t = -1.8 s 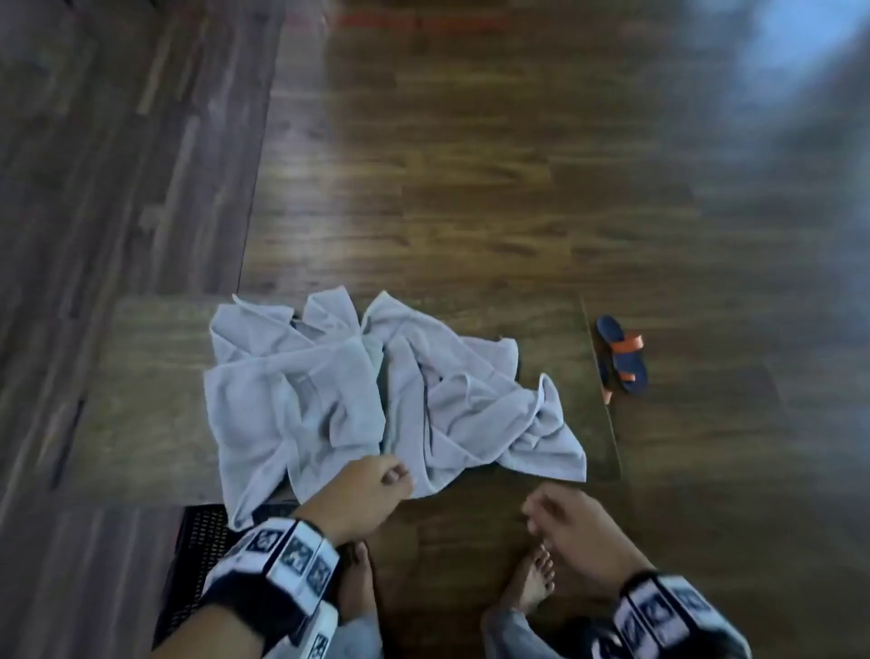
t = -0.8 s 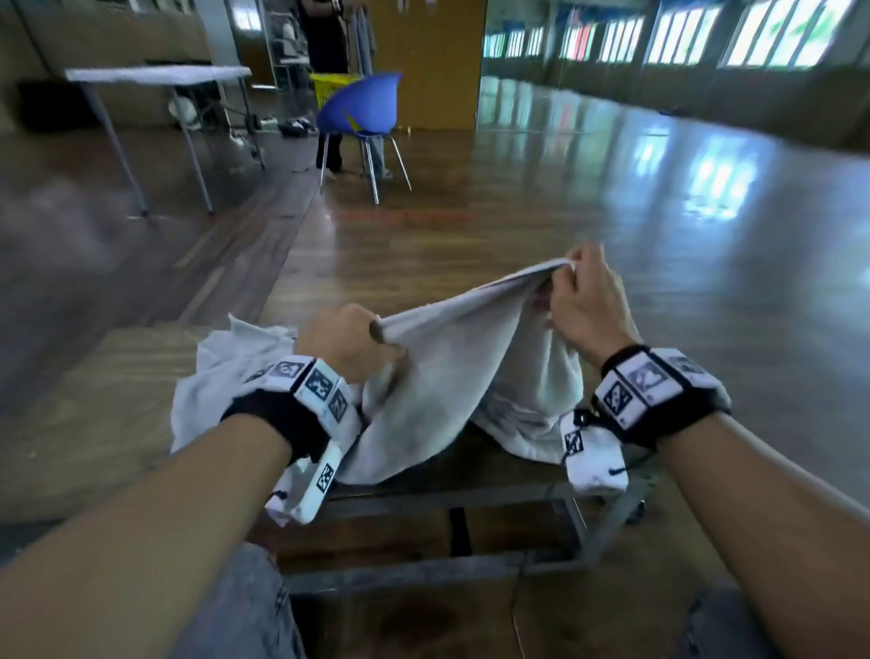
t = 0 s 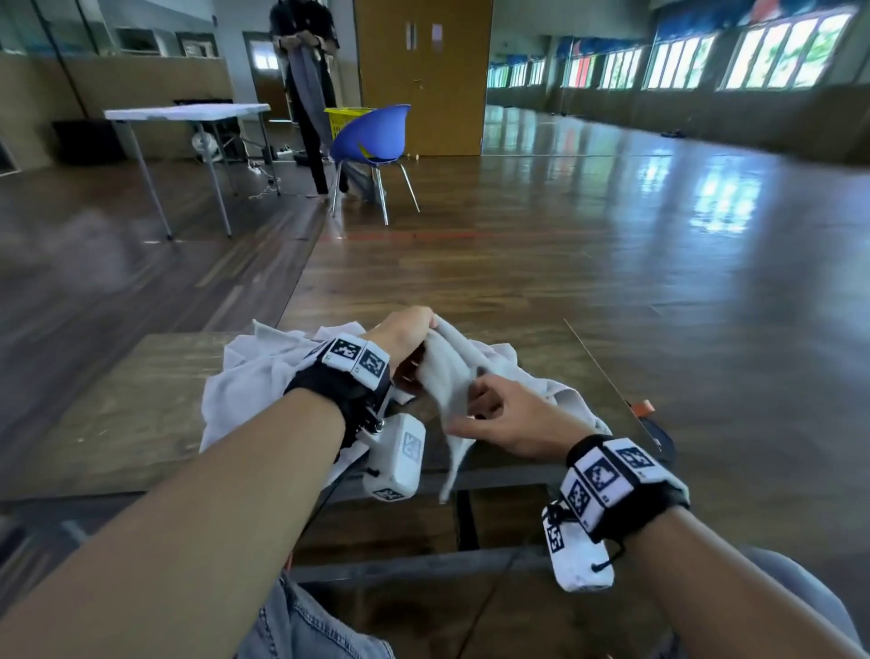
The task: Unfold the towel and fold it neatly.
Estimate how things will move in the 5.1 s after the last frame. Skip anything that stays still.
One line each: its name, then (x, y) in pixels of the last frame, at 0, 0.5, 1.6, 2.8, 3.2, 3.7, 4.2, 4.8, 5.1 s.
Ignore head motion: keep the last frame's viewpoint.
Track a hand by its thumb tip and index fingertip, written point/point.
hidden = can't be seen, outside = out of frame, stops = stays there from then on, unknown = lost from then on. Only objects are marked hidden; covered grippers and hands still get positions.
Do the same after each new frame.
light grey towel with checkered stripe: (451, 380) (480, 376) (472, 396) (483, 353) (461, 249) (450, 265) (462, 313) (488, 372) (479, 416)
left hand: (436, 331)/(444, 348) (415, 320)/(435, 330) (347, 349)/(361, 351) (483, 303)/(472, 321) (401, 217)/(395, 234) (392, 223)/(387, 241) (396, 298)/(388, 313) (385, 346)/(372, 366) (397, 413)/(376, 425)
right hand: (444, 429)/(460, 407) (549, 352)/(539, 359) (585, 359)/(561, 360) (518, 301)/(513, 311) (535, 214)/(525, 214) (523, 232)/(517, 225) (539, 299)/(539, 311) (593, 322)/(583, 338) (570, 399)/(577, 420)

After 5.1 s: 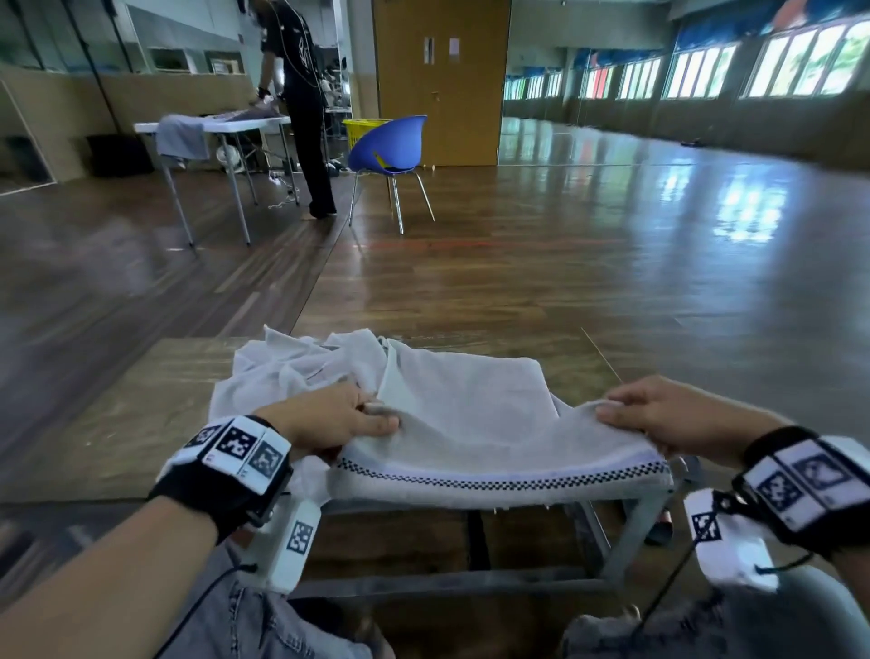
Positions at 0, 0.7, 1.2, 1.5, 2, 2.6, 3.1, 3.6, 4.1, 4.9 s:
light grey towel with checkered stripe: (489, 428) (473, 436) (474, 435) (478, 435) (476, 436) (476, 417) (475, 428) (467, 436) (468, 430) (473, 398)
left hand: (402, 422)/(381, 435) (410, 360)/(398, 379) (402, 360)/(394, 369) (409, 391)/(393, 392) (417, 354)/(407, 367) (440, 334)/(436, 349) (416, 359)/(396, 366) (417, 361)/(400, 360) (403, 358)/(398, 368) (388, 337)/(378, 351)
right hand: (588, 412)/(595, 435) (528, 363)/(527, 372) (530, 369)/(532, 380) (542, 405)/(555, 415) (543, 363)/(550, 380) (521, 336)/(517, 346) (512, 355)/(508, 358) (500, 349)/(497, 356) (503, 351)/(502, 357) (533, 311)/(528, 306)

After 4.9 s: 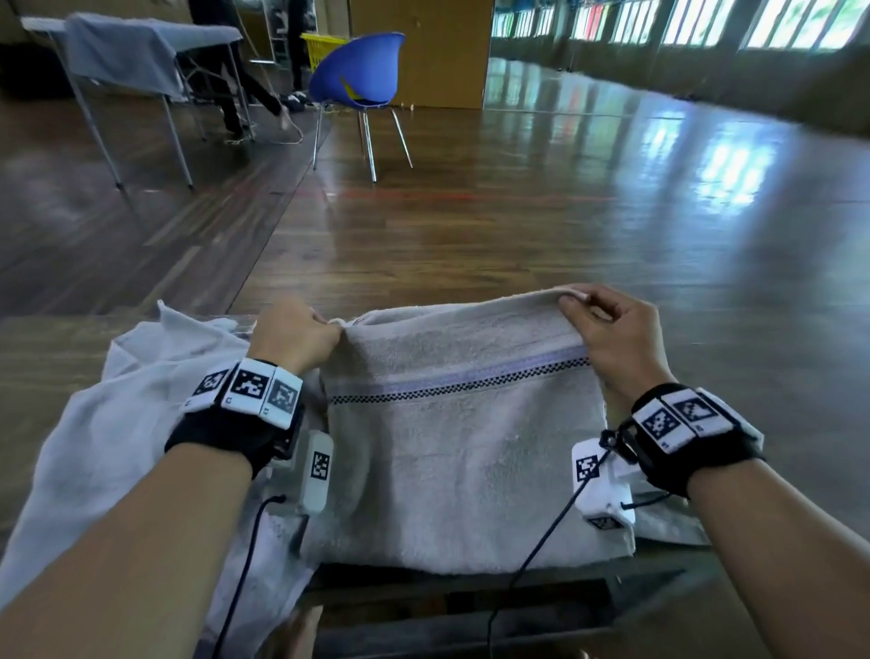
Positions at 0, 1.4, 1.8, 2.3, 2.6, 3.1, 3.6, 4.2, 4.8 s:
light grey towel with checkered stripe: (465, 435) (503, 473) (513, 476) (511, 475) (512, 475) (516, 477) (510, 466) (474, 450) (468, 464)
left hand: (334, 332)/(316, 358) (491, 341)/(494, 345) (517, 350)/(518, 354) (513, 353)/(515, 360) (517, 356)/(518, 363) (535, 369)/(523, 362) (507, 381)/(498, 378) (360, 355)/(346, 356) (352, 367)/(342, 371)
right hand: (560, 298)/(556, 292) (513, 384)/(531, 367) (526, 369)/(541, 367) (525, 370)/(539, 370) (527, 367)/(539, 361) (536, 353)/(540, 348) (545, 338)/(549, 341) (600, 336)/(611, 337) (585, 366)/(589, 368)

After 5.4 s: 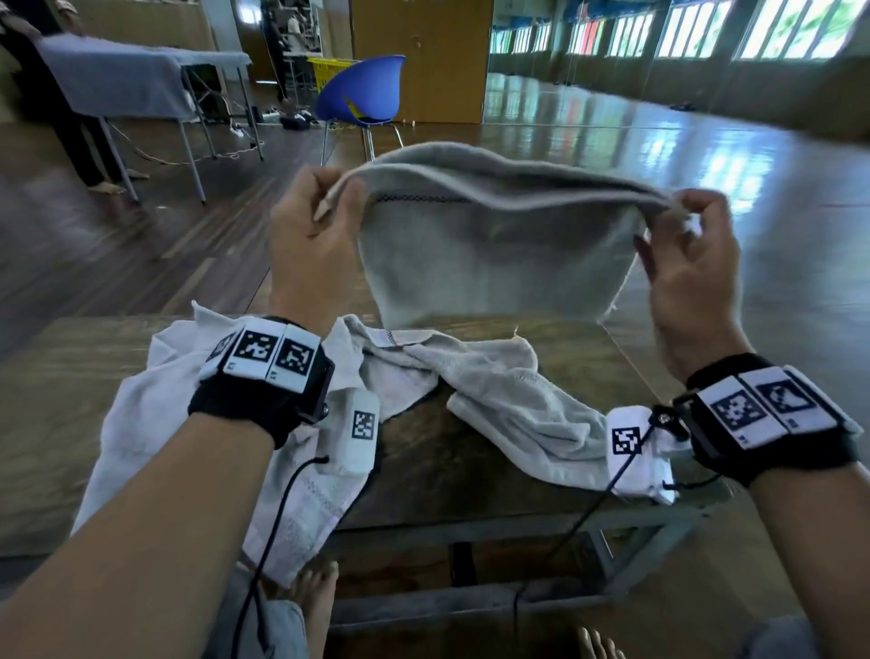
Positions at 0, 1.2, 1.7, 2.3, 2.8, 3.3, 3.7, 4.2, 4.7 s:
light grey towel with checkered stripe: (496, 238) (485, 410) (486, 408) (490, 392) (490, 395) (490, 394) (496, 391) (496, 390) (498, 384)
left hand: (362, 185)/(361, 194) (395, 365)/(385, 373) (395, 363)/(388, 370) (374, 417)/(384, 407) (409, 410)/(375, 409) (388, 408)/(360, 408) (454, 432)/(446, 417) (462, 424)/(458, 416) (458, 414)/(459, 409)
right hand: (669, 196)/(668, 202) (572, 368)/(573, 376) (565, 365)/(567, 369) (618, 439)/(614, 423) (590, 413)/(619, 437) (602, 429)/(628, 444) (565, 407)/(573, 403) (526, 421)/(532, 419) (537, 401)/(534, 404)

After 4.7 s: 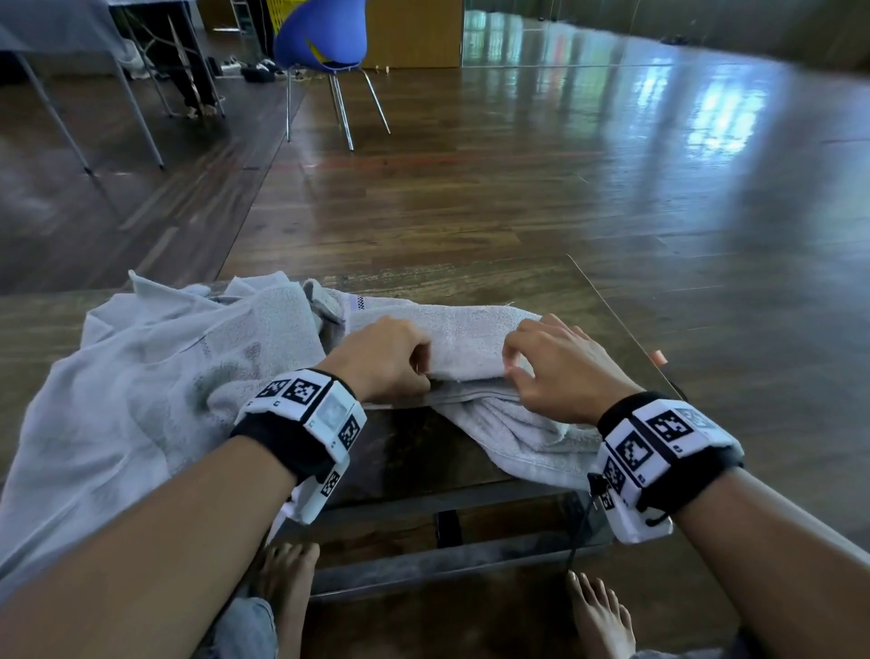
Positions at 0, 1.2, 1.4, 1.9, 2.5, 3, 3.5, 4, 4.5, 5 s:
light grey towel with checkered stripe: (465, 345) (457, 353) (458, 352) (455, 357) (450, 357) (449, 356) (455, 350) (503, 347) (526, 352) (530, 349)
left hand: (422, 380)/(424, 374) (468, 374)/(445, 324) (462, 382)/(433, 321) (425, 384)/(386, 322) (378, 358)/(362, 365) (383, 359)/(359, 355) (401, 322)/(374, 322) (487, 320)/(497, 308) (514, 401)/(518, 336) (538, 378)/(545, 354)
right hand: (508, 362)/(506, 365) (457, 386)/(476, 322) (461, 387)/(486, 319) (487, 385)/(529, 325) (427, 407)/(437, 340) (430, 409)/(438, 339) (440, 360)/(451, 335) (514, 346)/(527, 324) (570, 350)/(577, 342) (583, 351)/(591, 329)

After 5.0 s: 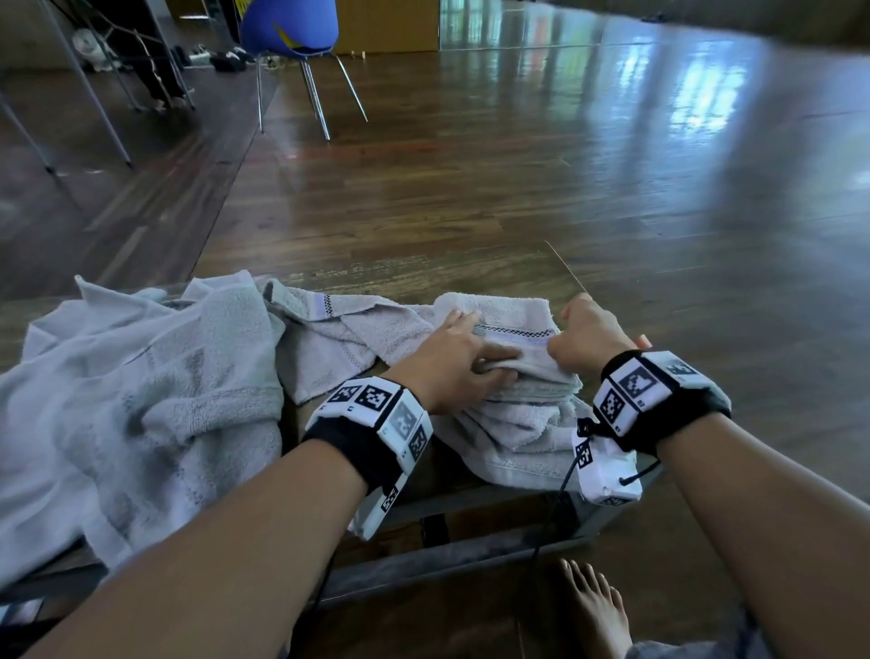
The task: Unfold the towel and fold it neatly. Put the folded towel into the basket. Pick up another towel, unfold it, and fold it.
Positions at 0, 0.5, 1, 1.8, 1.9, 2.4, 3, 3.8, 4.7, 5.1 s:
light grey towel with checkered stripe: (506, 342) (506, 339) (499, 337) (442, 269) (331, 226) hidden outside outside hidden hidden
crumpled light grey towel: (496, 428) (496, 428) (496, 428) (496, 428) (496, 428) (496, 428) (496, 428) (496, 428) (496, 428) (451, 376)
left hand: (513, 373)/(521, 347) (532, 364)/(530, 349) (482, 331)/(462, 304) (417, 242)/(425, 258) (290, 186)/(313, 209) outside outside outside (312, 300)/(293, 340) (430, 414)/(438, 399)
right hand: (562, 342)/(570, 318) (560, 344)/(567, 354) (501, 346)/(504, 316) (496, 222)/(493, 255) (407, 209)/(411, 220) outside outside outside (376, 280)/(383, 302) (475, 441)/(497, 386)

